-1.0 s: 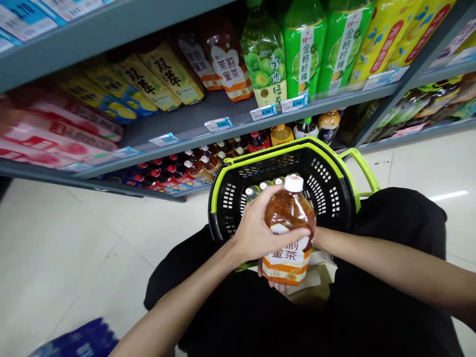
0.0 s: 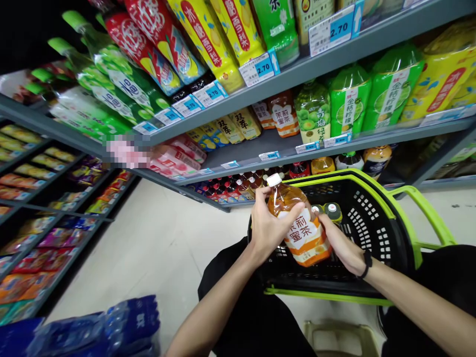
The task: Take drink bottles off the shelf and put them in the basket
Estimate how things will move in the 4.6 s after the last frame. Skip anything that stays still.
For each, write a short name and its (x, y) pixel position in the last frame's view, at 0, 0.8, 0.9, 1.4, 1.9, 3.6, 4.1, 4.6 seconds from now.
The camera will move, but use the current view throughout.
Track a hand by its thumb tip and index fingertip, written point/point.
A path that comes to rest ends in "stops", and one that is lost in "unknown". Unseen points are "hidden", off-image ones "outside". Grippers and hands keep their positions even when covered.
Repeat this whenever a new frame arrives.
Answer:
jasmine honey tea bottle with orange-white label: (298, 222) (296, 224) (296, 222) (306, 224) (319, 219) (273, 214) (286, 221) (292, 217)
left hand: (302, 204)/(275, 191) (307, 217)/(277, 197) (305, 215)/(275, 196) (291, 206)/(289, 180) (295, 206)/(289, 183) (274, 192)/(292, 190) unknown
right hand: (311, 210)/(294, 215) (302, 229)/(297, 219) (299, 235)/(298, 222) (313, 210)/(295, 227) (322, 210)/(302, 238) (313, 257)/(299, 216) (316, 233)/(302, 207) (322, 221)/(304, 205)

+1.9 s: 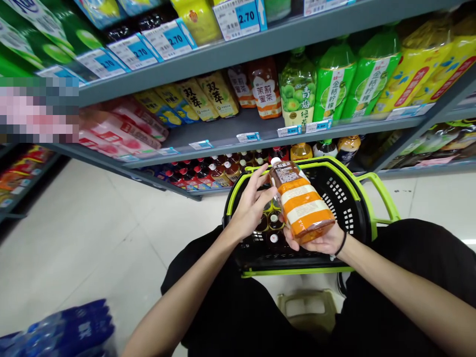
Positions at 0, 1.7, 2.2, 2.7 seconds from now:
jasmine honey tea bottle with orange-white label: (300, 201) (252, 199) (268, 203) (273, 200)
left hand: (278, 188)/(270, 165) (254, 175)/(273, 175) unknown
right hand: (302, 193)/(283, 220) (296, 237)/(280, 199) (299, 214)/(283, 190) (305, 202)/(285, 189)

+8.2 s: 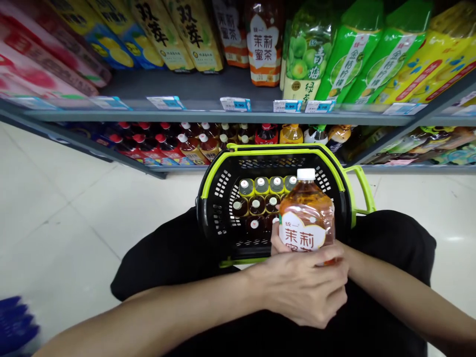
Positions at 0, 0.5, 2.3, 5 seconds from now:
jasmine honey tea bottle with orange-white label: (306, 224) (300, 199) (271, 194) (298, 227)
left hand: (339, 305)/(339, 282) (313, 236)/(329, 168) (282, 166)/(269, 161) unknown

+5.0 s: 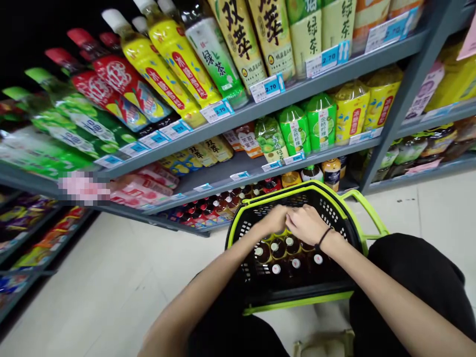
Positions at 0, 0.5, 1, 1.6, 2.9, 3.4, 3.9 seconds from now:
jasmine honey tea bottle with orange-white label: (248, 142) (243, 145) (239, 148) hidden (270, 220) (258, 233) (266, 239)
right hand: (289, 216)/(291, 221) (296, 232)/(298, 230) (295, 230)/(298, 222) (303, 233)/(306, 231) (296, 202)/(286, 205) (291, 212)/(282, 218) (289, 227)/(281, 228)

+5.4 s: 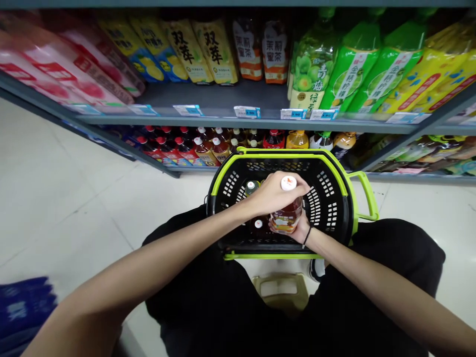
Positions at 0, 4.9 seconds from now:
jasmine honey tea bottle with orange-white label: (286, 206) (300, 231)
left hand: (308, 189)/(309, 192) (323, 208)/(310, 203)
right hand: (292, 198)/(274, 208) (260, 246)/(259, 272)

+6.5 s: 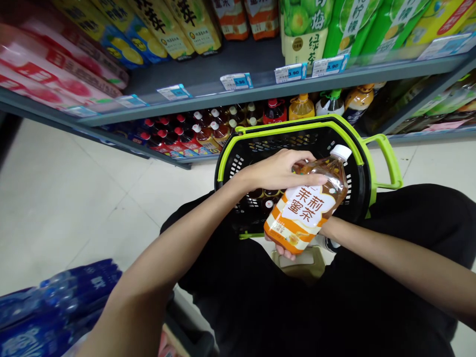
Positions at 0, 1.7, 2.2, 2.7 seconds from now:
jasmine honey tea bottle with orange-white label: (307, 203) (294, 187) (283, 178) (268, 162)
left hand: (327, 182)/(318, 176) (320, 163)/(312, 166) unknown
right hand: (280, 211)/(270, 238) (281, 195)/(267, 210) (289, 178)/(262, 196) (271, 180)/(264, 182)

